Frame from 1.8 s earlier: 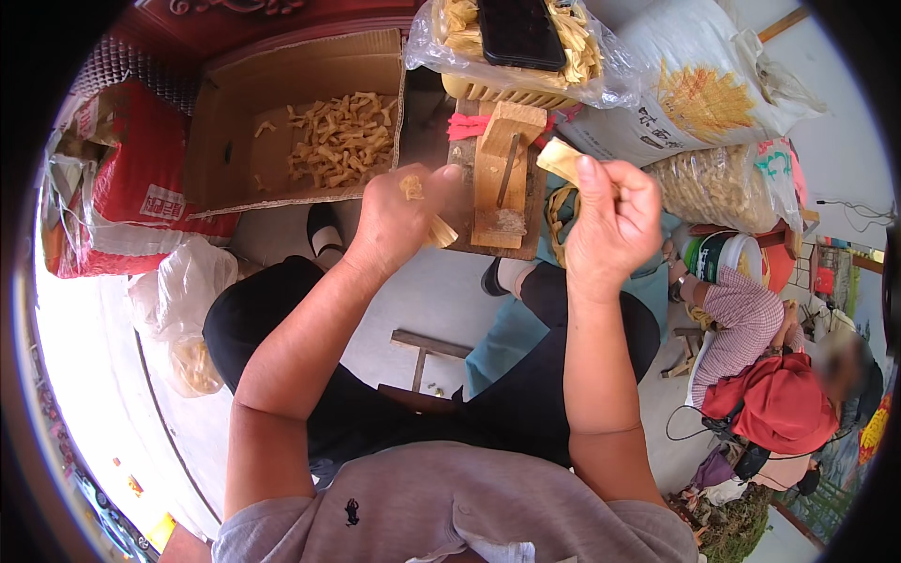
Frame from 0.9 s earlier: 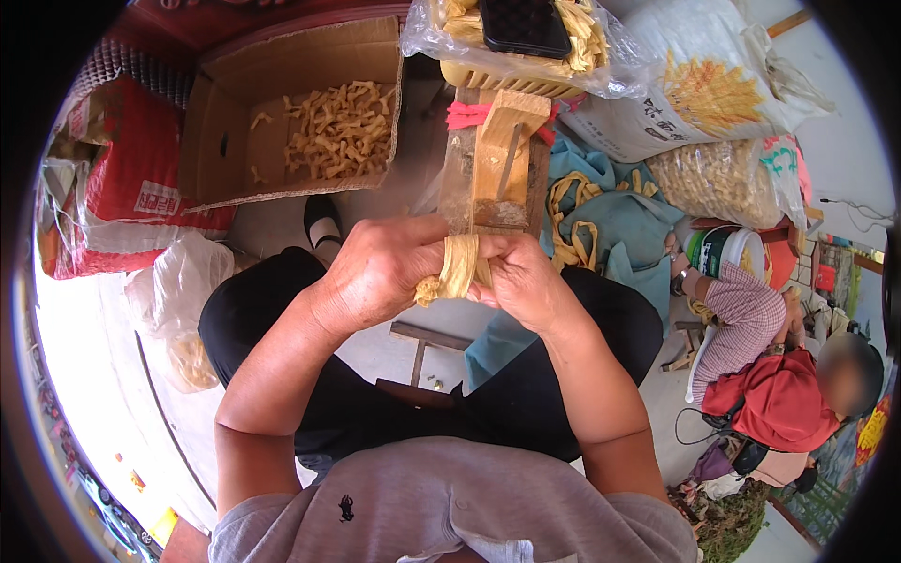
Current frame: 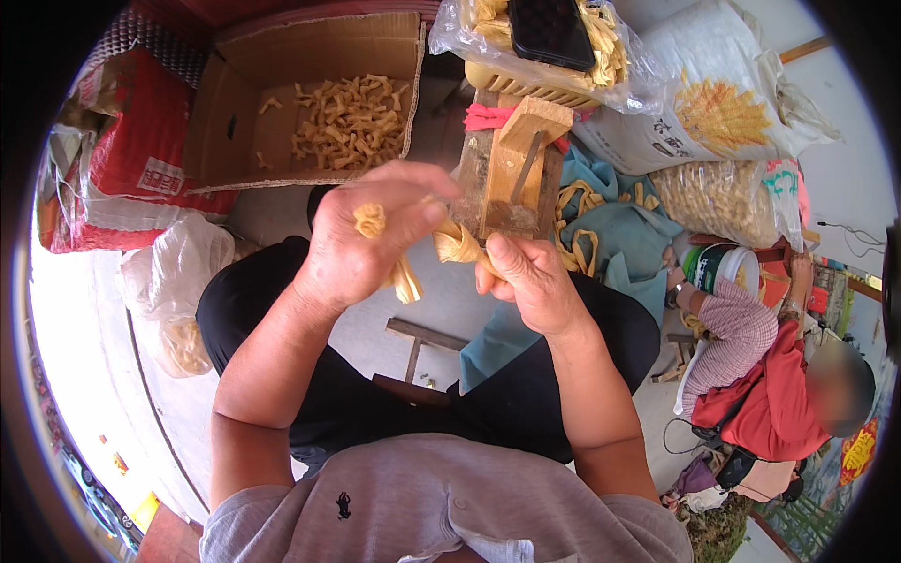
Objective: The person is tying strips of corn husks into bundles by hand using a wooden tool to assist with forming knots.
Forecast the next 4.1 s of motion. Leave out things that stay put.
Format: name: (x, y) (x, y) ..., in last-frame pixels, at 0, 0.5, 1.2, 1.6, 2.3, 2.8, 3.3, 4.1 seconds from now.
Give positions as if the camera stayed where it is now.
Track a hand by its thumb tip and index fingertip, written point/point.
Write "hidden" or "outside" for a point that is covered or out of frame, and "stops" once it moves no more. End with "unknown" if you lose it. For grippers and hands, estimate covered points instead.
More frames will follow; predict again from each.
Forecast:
long yellow husk strip: (462, 246) (487, 246) (515, 222) (510, 358) (469, 249) (471, 253) (482, 247) (509, 209)
bunch of knotted husk pieces: (386, 251) (424, 249) (455, 233) (432, 390) (435, 263) (375, 248) (411, 252) (456, 240)
left hand: (436, 215)/(444, 208) (466, 230)/(460, 222) (484, 198)/(496, 190) (505, 419)/(489, 419) (452, 255)/(462, 233) (422, 206)/(434, 205) (458, 232)/(454, 226) (502, 210)/(490, 212)
right hand: (495, 235)/(481, 285) (506, 238)/(509, 257) (494, 222)/(526, 226) (527, 265)/(543, 267) (481, 244)/(473, 246) (509, 241)/(486, 284) (504, 243)/(505, 256) (523, 204)/(523, 217)

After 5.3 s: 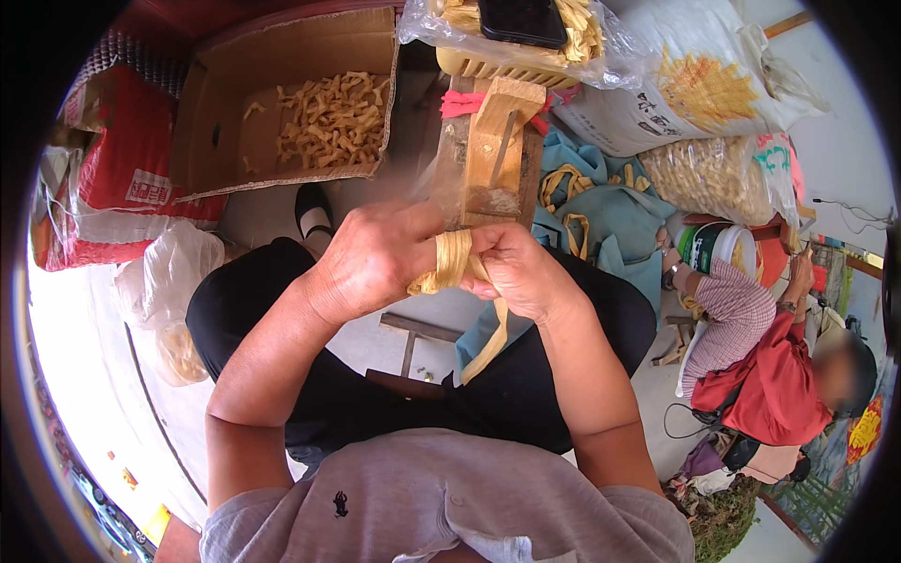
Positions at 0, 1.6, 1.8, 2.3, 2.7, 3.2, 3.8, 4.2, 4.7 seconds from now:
long yellow husk strip: (458, 259) (465, 233) (498, 196) (491, 191) (482, 322) (452, 257) (444, 239) (444, 261) (426, 249)
bunch of knotted husk pieces: (422, 284) (407, 238) (432, 210) (430, 196) (432, 343) (432, 290) (439, 265) (375, 268) (327, 254)
left hand: (428, 267)/(464, 244) (452, 221)/(447, 202) (468, 185)/(468, 175) (452, 165)/(447, 163) (480, 343)/(478, 344) (433, 271)/(463, 243) (430, 260)/(440, 243) (422, 240)/(437, 240) (384, 206)/(393, 210)
right hand: (452, 253)/(441, 263) (476, 228)/(479, 237) (509, 198)/(525, 198) (509, 190)/(521, 182) (497, 229)/(498, 226) (448, 257)/(440, 264) (437, 255)/(452, 250) (472, 258)/(469, 295) (485, 250)/(476, 286)

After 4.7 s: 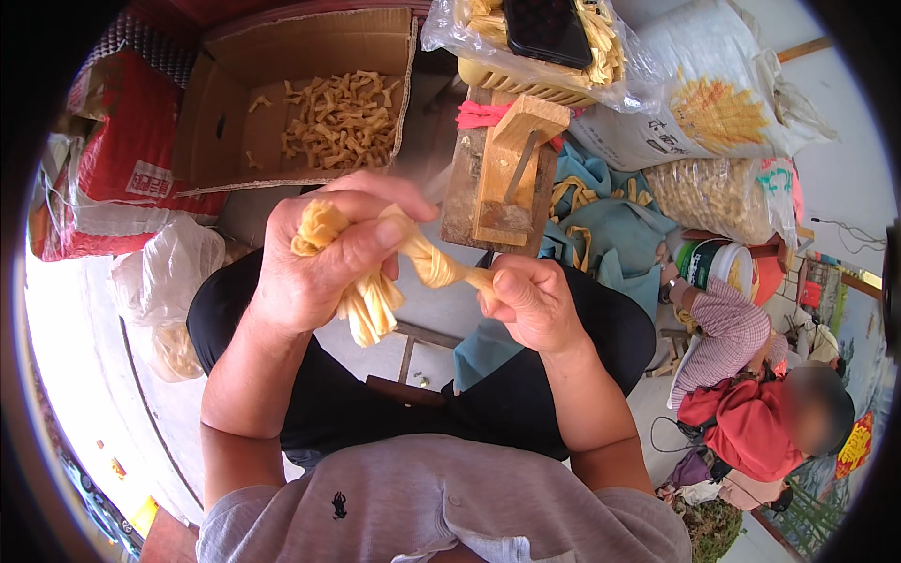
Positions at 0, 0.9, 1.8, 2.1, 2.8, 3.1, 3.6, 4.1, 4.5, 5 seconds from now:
long yellow husk strip: (443, 267) (527, 189) (569, 156) (594, 94) hidden hidden hidden hidden hidden hidden
bunch of knotted husk pieces: (345, 270) (450, 200) hidden hidden hidden hidden hidden hidden hidden hidden
black smartphone: (546, 31) (546, 31) (546, 31) (546, 31) (546, 31) (546, 31) (546, 31) (546, 7) (708, 9) (780, 89)
left hand: (407, 225)/(413, 228) (470, 182)/(466, 179) (258, 107)/(282, 93) (303, 109)/(332, 102) (368, 142)/(387, 145) (393, 167)/(403, 167) (440, 75)/(442, 51) (485, 3)/(485, 7) (398, 2)/(414, 4) (420, 192)/(421, 185)
right hand: (500, 270)/(488, 303) (540, 185)/(550, 187) (578, 182)/(588, 165) (610, 115)/(617, 100) (654, 61)/(659, 53) (599, 245)/(600, 240) (641, 151)/(635, 133) (547, 26)/(546, 31) (747, 50)/(727, 47) (796, 111)/(791, 109)

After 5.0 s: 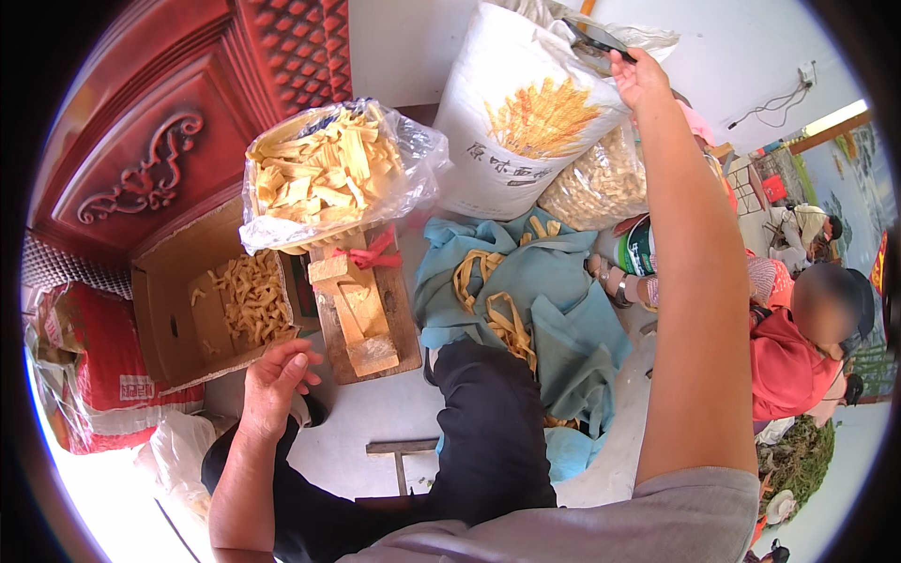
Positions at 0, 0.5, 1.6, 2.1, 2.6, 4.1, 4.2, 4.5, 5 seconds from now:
black smartphone: (598, 38) hidden hidden hidden hidden (582, 63) stops
long yellow husk strip: (510, 327) (510, 327) (570, 353) (553, 342) (321, 356) (384, 378) (382, 374) (375, 356) (346, 377)
left hand: (303, 357)/(309, 346) (314, 379)/(314, 365) (410, 376)/(405, 339) (581, 393)/(550, 323) (390, 553)/(435, 522) (365, 430)/(353, 415) (371, 414)/(360, 396) (346, 382)/(340, 361) (334, 356)/(351, 377)
right hand: (627, 46)/(621, 48) (591, 98)/(585, 99) (607, 284)/(589, 276) unknown

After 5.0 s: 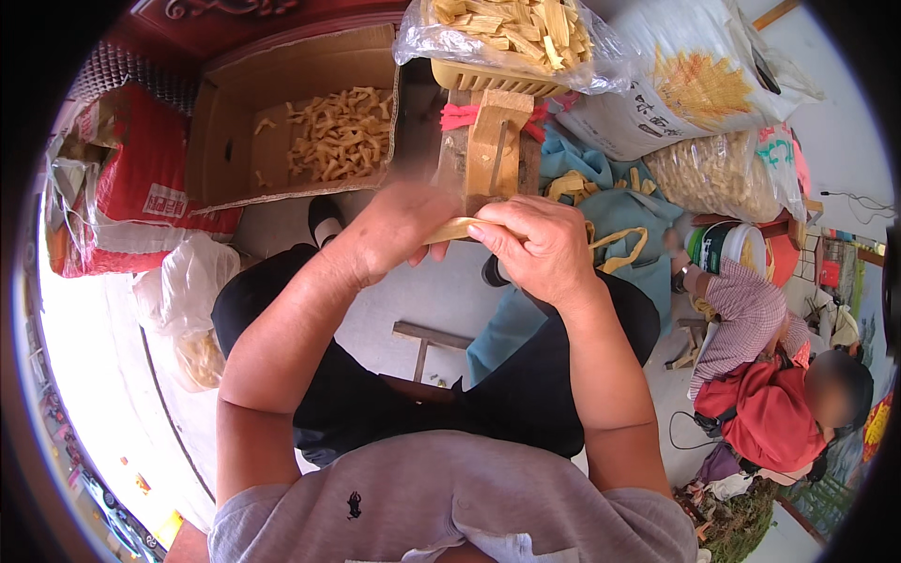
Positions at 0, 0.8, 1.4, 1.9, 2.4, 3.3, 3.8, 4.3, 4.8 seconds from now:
long yellow husk strip: (453, 229) (480, 274) (464, 222) (446, 229) (503, 172) (481, 309) (454, 223) (461, 254) (444, 244)
bunch of knotted husk pieces: hidden hidden hidden hidden (434, 167) (433, 327) (431, 248) (434, 270) (368, 235)
left hand: (463, 199)/(464, 230) (466, 264)/(473, 245) (449, 236)/(456, 229) (468, 246)/(465, 225) (481, 167)/(468, 167) (498, 367)/(521, 325) (451, 237)/(457, 210) (450, 264)/(453, 258) (412, 203)/(416, 210)
right hand: (475, 225)/(487, 219) (459, 259)/(450, 251) (461, 229)/(462, 244) (478, 223)/(468, 272) (518, 167)/(537, 173) (515, 222)/(523, 234) (483, 217)/(472, 224) (463, 251)/(466, 278) (485, 240)/(469, 289)

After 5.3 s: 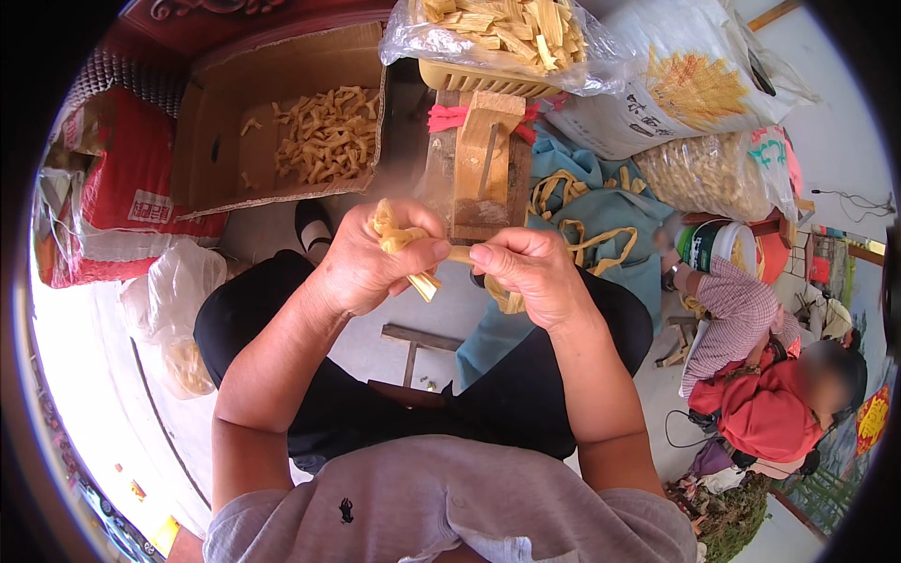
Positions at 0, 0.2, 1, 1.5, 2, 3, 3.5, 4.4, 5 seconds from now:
long yellow husk strip: (465, 255) (480, 204) (489, 335) (453, 271) (452, 236) (486, 188) (462, 230) (453, 254) (458, 266)
bunch of knotted husk pieces: (403, 251) (417, 212) (433, 358) (427, 305) (427, 276) (433, 213) (430, 255) (430, 289) (416, 268)
left hand: (445, 247)/(438, 243) (450, 192)/(446, 189) (486, 352)/(488, 355) (446, 272)/(455, 251) (435, 260)/(442, 252) (460, 189)/(460, 182) (457, 219)/(469, 213) (442, 259)/(450, 240) (434, 254)/(442, 249)
right hand: (478, 247)/(477, 261) (503, 207)/(509, 215) (492, 249)/(512, 250) (455, 256)/(449, 260) (451, 248)/(458, 260) (503, 188)/(521, 190) (470, 229)/(468, 206) (470, 223)/(462, 228) (454, 242)/(453, 277)

